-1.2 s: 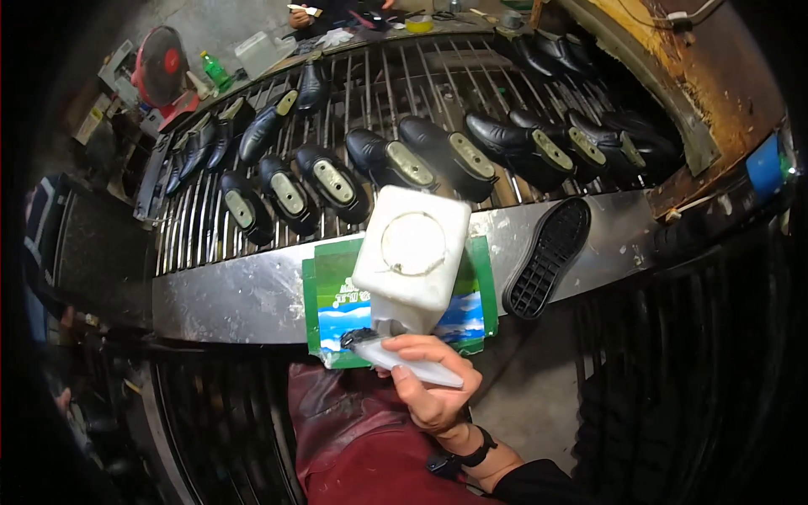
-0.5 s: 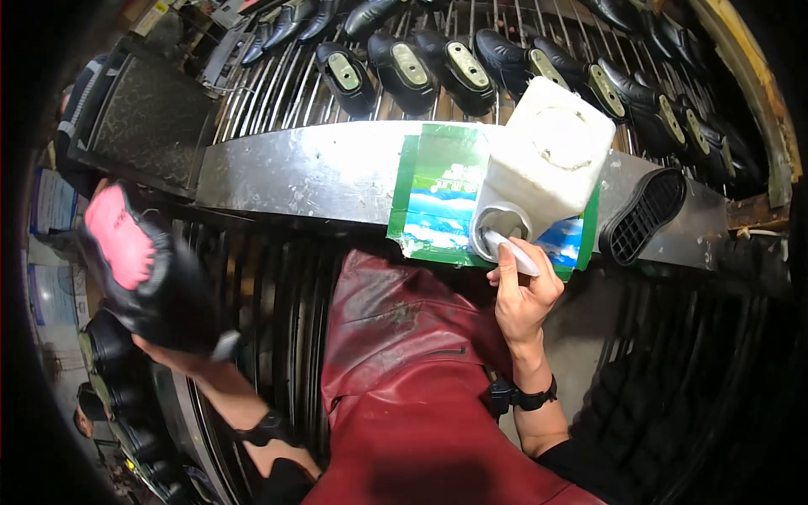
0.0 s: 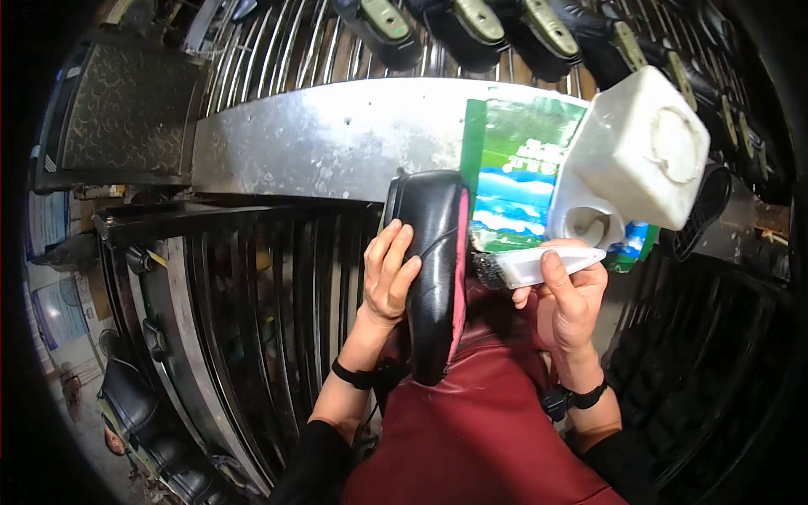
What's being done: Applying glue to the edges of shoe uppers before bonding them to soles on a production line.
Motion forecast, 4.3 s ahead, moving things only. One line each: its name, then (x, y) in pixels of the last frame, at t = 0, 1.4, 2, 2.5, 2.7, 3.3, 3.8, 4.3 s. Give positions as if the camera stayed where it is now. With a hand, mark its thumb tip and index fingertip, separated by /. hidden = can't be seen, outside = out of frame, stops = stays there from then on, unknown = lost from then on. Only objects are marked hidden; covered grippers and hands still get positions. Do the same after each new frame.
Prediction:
white-handled glue brush: (537, 264) (534, 337) (546, 377) (603, 238) (606, 251) (603, 250) (490, 416) (516, 428)
black leather shoe upper with pink underside: (432, 268) (438, 271) (448, 228) (425, 114) (432, 209) (461, 282) (447, 278) (440, 277)
left hand: (417, 263)/(414, 255) (427, 256)/(424, 224) (416, 211)/(413, 146) (411, 197)/(383, 122) (398, 264)/(391, 198) (412, 321)/(421, 257) (400, 290)/(422, 245) (394, 258)/(426, 238)
right hand: (554, 253)/(547, 248) (537, 342)/(528, 330) (528, 406)/(547, 374) (611, 238)/(607, 226) (607, 247)/(607, 240) (622, 242)/(609, 239) (476, 418)/(484, 407) (504, 434)/(513, 422)

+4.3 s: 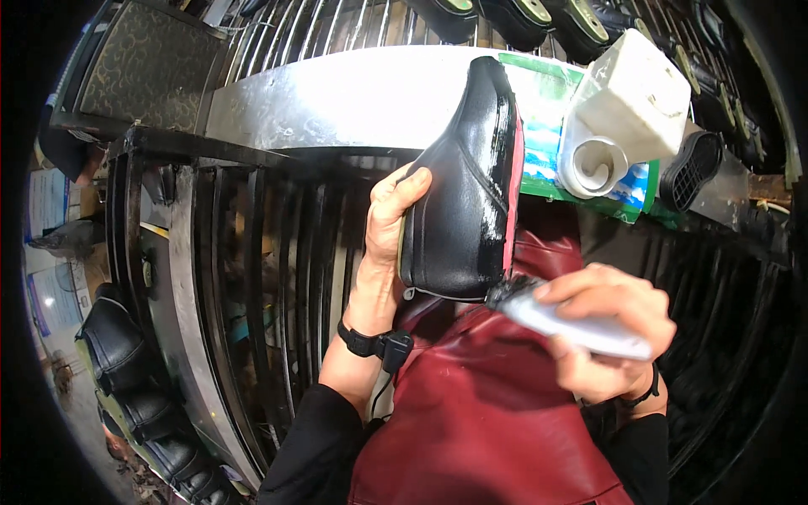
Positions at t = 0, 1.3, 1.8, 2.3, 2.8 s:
white-handled glue brush: (568, 322) (664, 267) (625, 182) hidden hidden
black leather shoe upper with pink underside: (467, 196) (491, 170) (461, 164) (337, 23) outside
black rubber sole: (693, 170) (693, 170) (693, 170) (693, 170) (715, 189)
left hand: (425, 173)/(453, 162) (490, 193)/(479, 155) (393, 145)/(440, 135) (339, 3)/(300, 12) outside
right hand: (555, 335)/(565, 310) (658, 300)/(663, 262) (626, 191)/(629, 181) (665, 180)/(696, 163) (703, 215)/(715, 211)

